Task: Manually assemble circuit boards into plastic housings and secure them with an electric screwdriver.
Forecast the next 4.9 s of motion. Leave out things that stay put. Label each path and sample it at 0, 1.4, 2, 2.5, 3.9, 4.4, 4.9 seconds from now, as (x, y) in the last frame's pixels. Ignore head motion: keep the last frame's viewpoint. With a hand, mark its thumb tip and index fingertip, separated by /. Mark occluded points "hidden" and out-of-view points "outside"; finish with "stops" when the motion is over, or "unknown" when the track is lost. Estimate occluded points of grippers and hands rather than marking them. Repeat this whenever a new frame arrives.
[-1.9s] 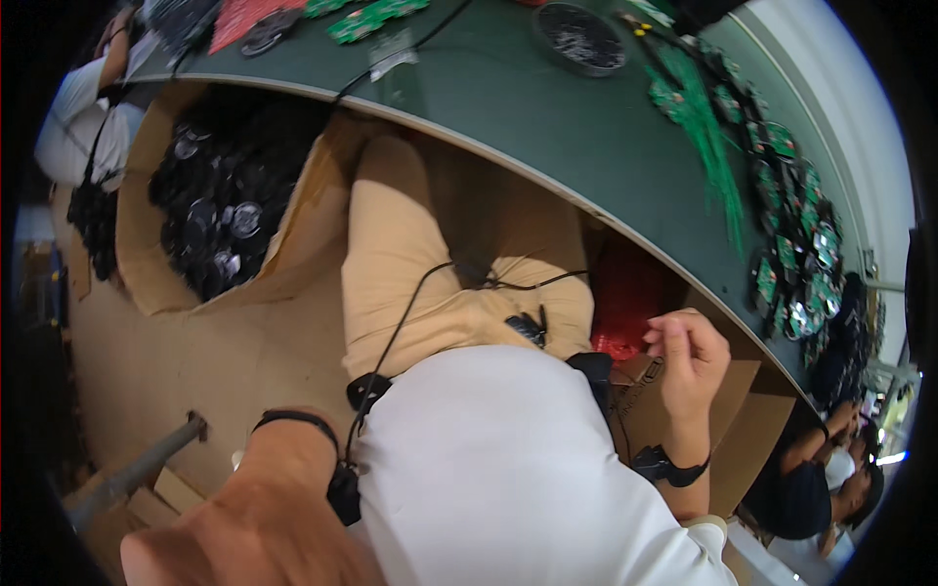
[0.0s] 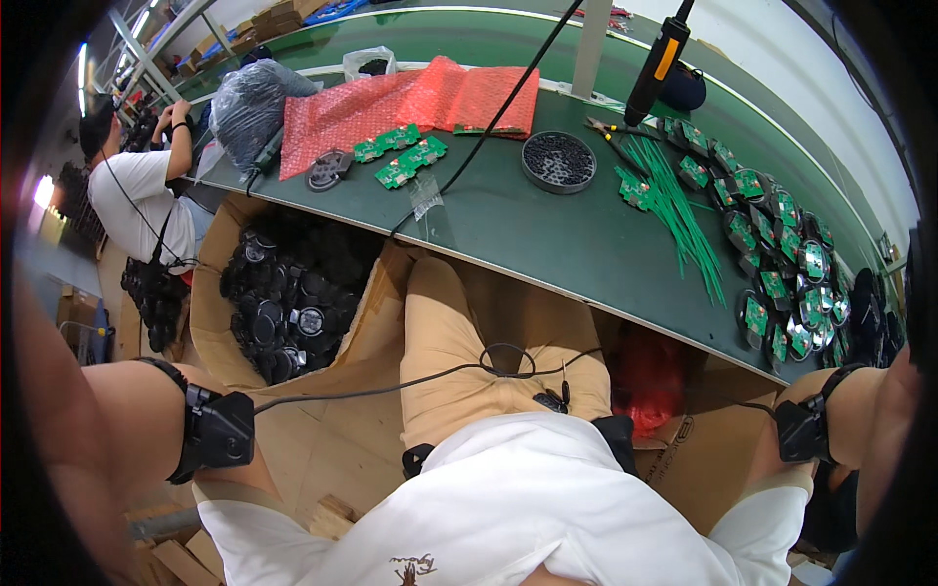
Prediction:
round black plastic housing: (328, 170) (328, 170) (328, 170) (328, 170) (552, 249) stops

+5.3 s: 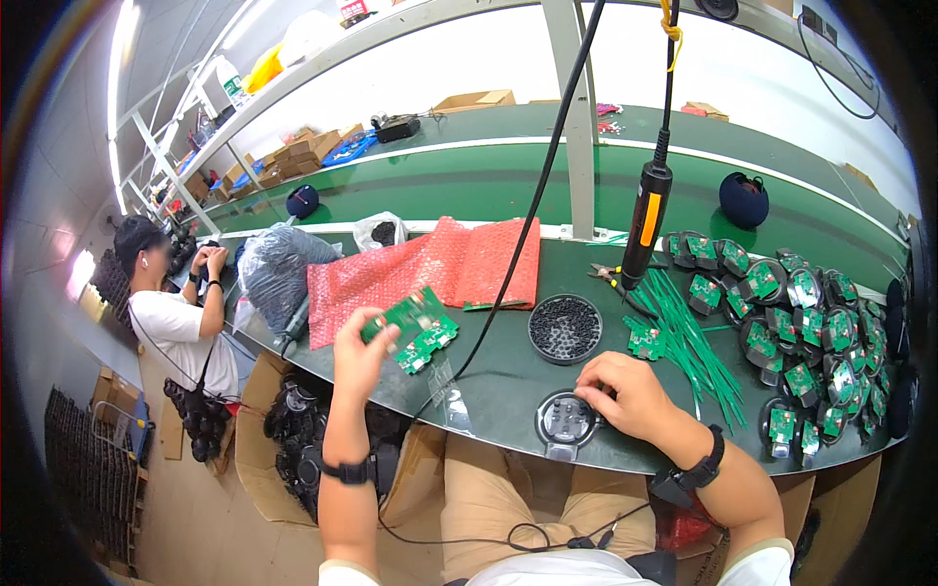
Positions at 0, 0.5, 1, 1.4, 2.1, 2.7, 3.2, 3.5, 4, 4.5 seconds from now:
green circuit board: (422, 308) (599, 371) (586, 379) (586, 374) (605, 356) (594, 375) (584, 419) (582, 421) stops
green circuit board: (385, 327) (561, 385) (543, 388) (542, 375) (502, 344) (485, 349) stops
left hand: (396, 330)/(388, 318) (566, 385)/(561, 373) (555, 392)/(559, 378) (551, 378)/(554, 366) (497, 349)/(495, 325) (528, 397)/(524, 356) (582, 467)/(566, 408) (581, 473)/(578, 416) (563, 469)/(574, 421) (558, 464)/(576, 427)
right hand: (580, 393)/(585, 385) (584, 376)/(600, 372) (583, 379)/(584, 376) (584, 377)/(591, 373) (603, 363)/(611, 345) (593, 375)/(601, 353) (594, 422)/(603, 404) (599, 426)/(602, 408) (593, 429)/(597, 413) (592, 433)/(594, 414)

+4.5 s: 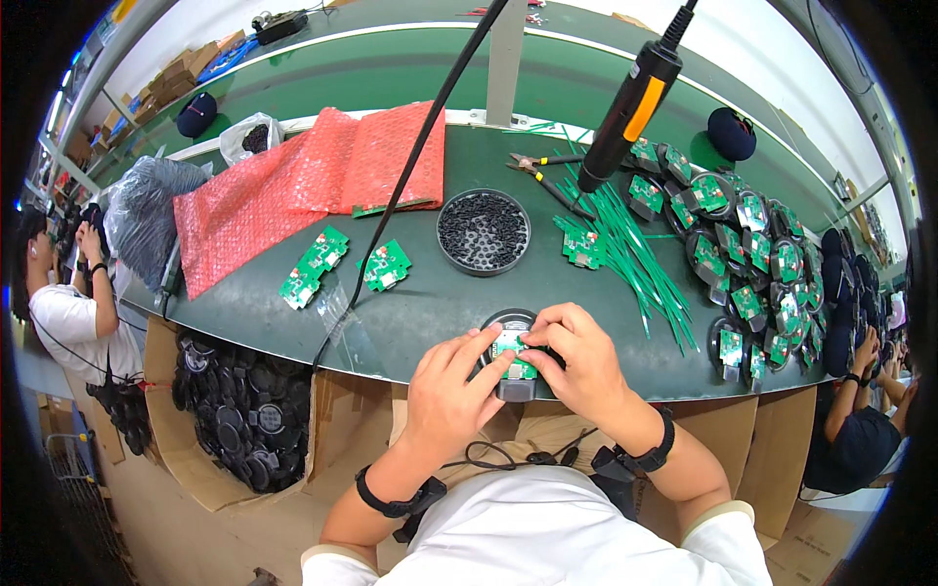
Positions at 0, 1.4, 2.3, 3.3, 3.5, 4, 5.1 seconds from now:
round black plastic housing: (514, 353) (541, 357) (539, 358) (529, 367) (529, 366) (547, 341) (554, 344)
green circuit board: (514, 352) (539, 339) (541, 346) (533, 365) (532, 366) (550, 340) (558, 345)
black and yellow electric screwdriver: (629, 114) (629, 114) (629, 114) (629, 114) (629, 114) (629, 114) (550, 137)
left hand: (492, 394)/(509, 352) (519, 355)/(523, 334) (505, 364)/(525, 345) (533, 427)/(522, 381) (533, 425)/(522, 380) (546, 393)/(538, 354) (441, 204)/(436, 197)
right hand: (527, 356)/(529, 335) (553, 359)/(543, 338) (561, 365)/(545, 340) (539, 356)/(540, 338) (535, 353)/(535, 342) (551, 326)/(551, 319) (548, 184)/(575, 90)

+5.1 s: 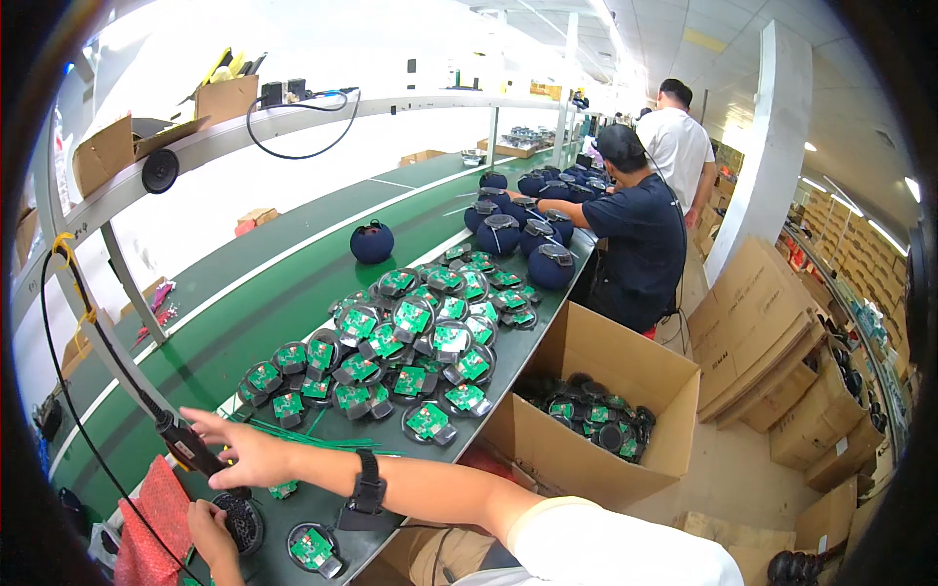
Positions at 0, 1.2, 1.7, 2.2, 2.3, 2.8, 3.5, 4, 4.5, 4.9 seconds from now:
black and yellow electric screwdriver: (198, 451) (211, 503) (203, 511) (206, 509) (206, 510) (206, 511) (203, 519) (207, 520) (207, 526) (208, 496)
left hand: (220, 517)/(213, 516) (308, 557)/(301, 549) (319, 557)/(309, 546) (318, 556)/(305, 546) (319, 556)/(303, 545) (352, 566)/(312, 550) stops
right hand: (218, 480)/(182, 413) (249, 446)/(223, 497) (243, 471)/(219, 502) (245, 473)/(223, 502) (245, 478)/(223, 502) (241, 492)/(222, 497) (235, 509)/(226, 507) (237, 515)/(232, 513) (238, 522)/(244, 525) (226, 480)/(214, 470)

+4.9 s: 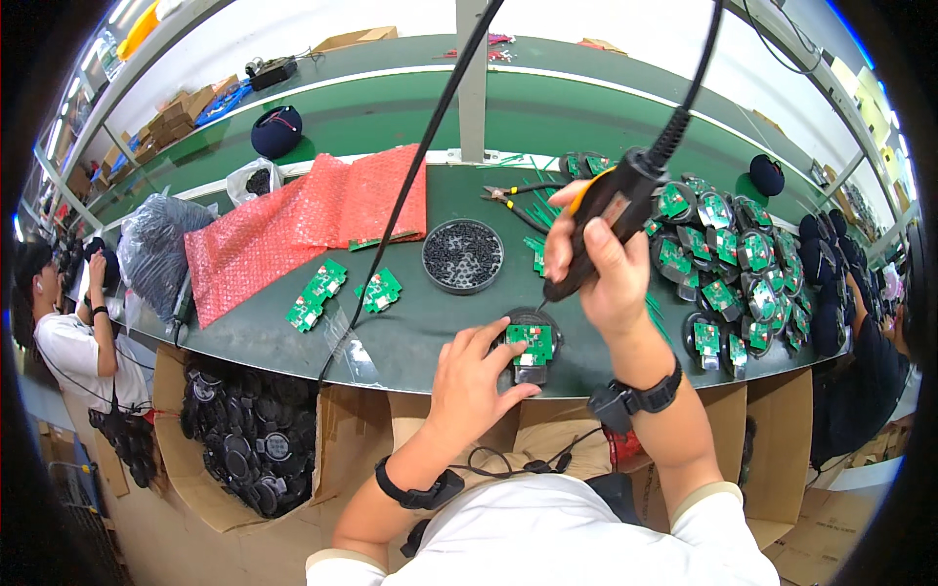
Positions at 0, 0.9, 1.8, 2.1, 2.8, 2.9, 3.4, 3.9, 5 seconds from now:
black and yellow electric screwdriver: (605, 220) (603, 174) (487, 197) (387, 160) (375, 155) (381, 154) (406, 145) (413, 140) (621, 177)
pink bubble wrap sheet: (305, 218) (305, 218) (310, 226) (316, 212) (341, 205) (342, 205) (352, 203) (349, 206) (292, 221)
left hand: (531, 390)/(521, 344) (435, 296)/(429, 290) (217, 297)/(205, 304) (274, 271)/(271, 265) (331, 261)/(329, 250) (331, 260)/(329, 252) (321, 265)/(318, 245) (303, 262)/(304, 255) (471, 389)/(456, 340)
right hand: (585, 220)/(555, 198) (548, 201)/(545, 179) (494, 215)/(492, 210) (392, 168)/(401, 163) (369, 162)/(377, 158) (373, 163)/(383, 156) (406, 148)/(413, 144) (421, 140)/(427, 135) (579, 248)/(590, 220)

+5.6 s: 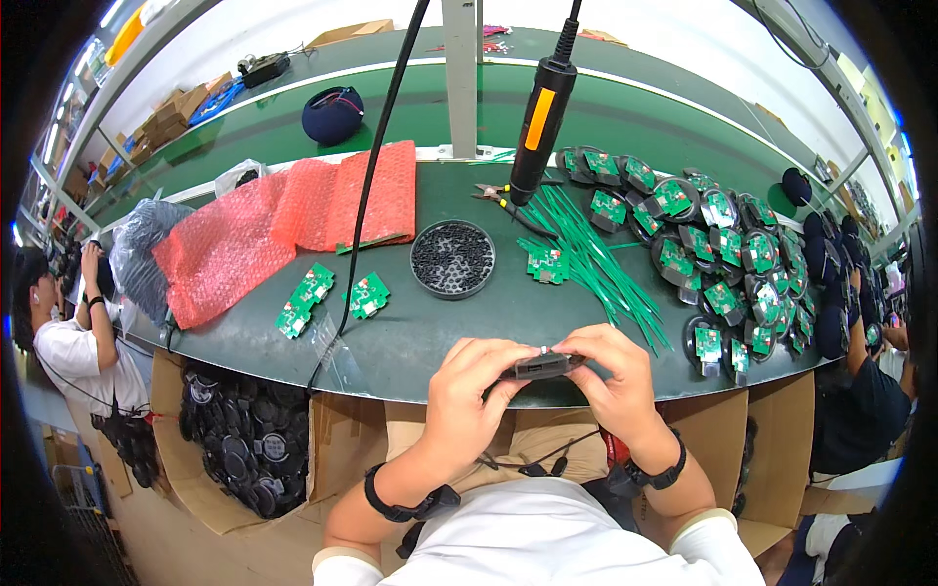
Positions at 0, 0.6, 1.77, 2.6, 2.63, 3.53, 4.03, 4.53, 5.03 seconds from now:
left hand: (525, 381)/(531, 351) (515, 389)/(530, 359) (491, 359)/(499, 342) (324, 312)/(300, 296) (316, 308)/(286, 289) (257, 433)/(257, 428) (277, 439)/(277, 440) (308, 364)/(307, 360) (310, 407)/(311, 378)
right hand: (569, 369)/(557, 346) (565, 377)/(569, 357) (809, 332)/(811, 326) (557, 372)/(555, 368) (554, 372)/(552, 368) (571, 371)/(563, 365) (586, 366)/(578, 361) stops

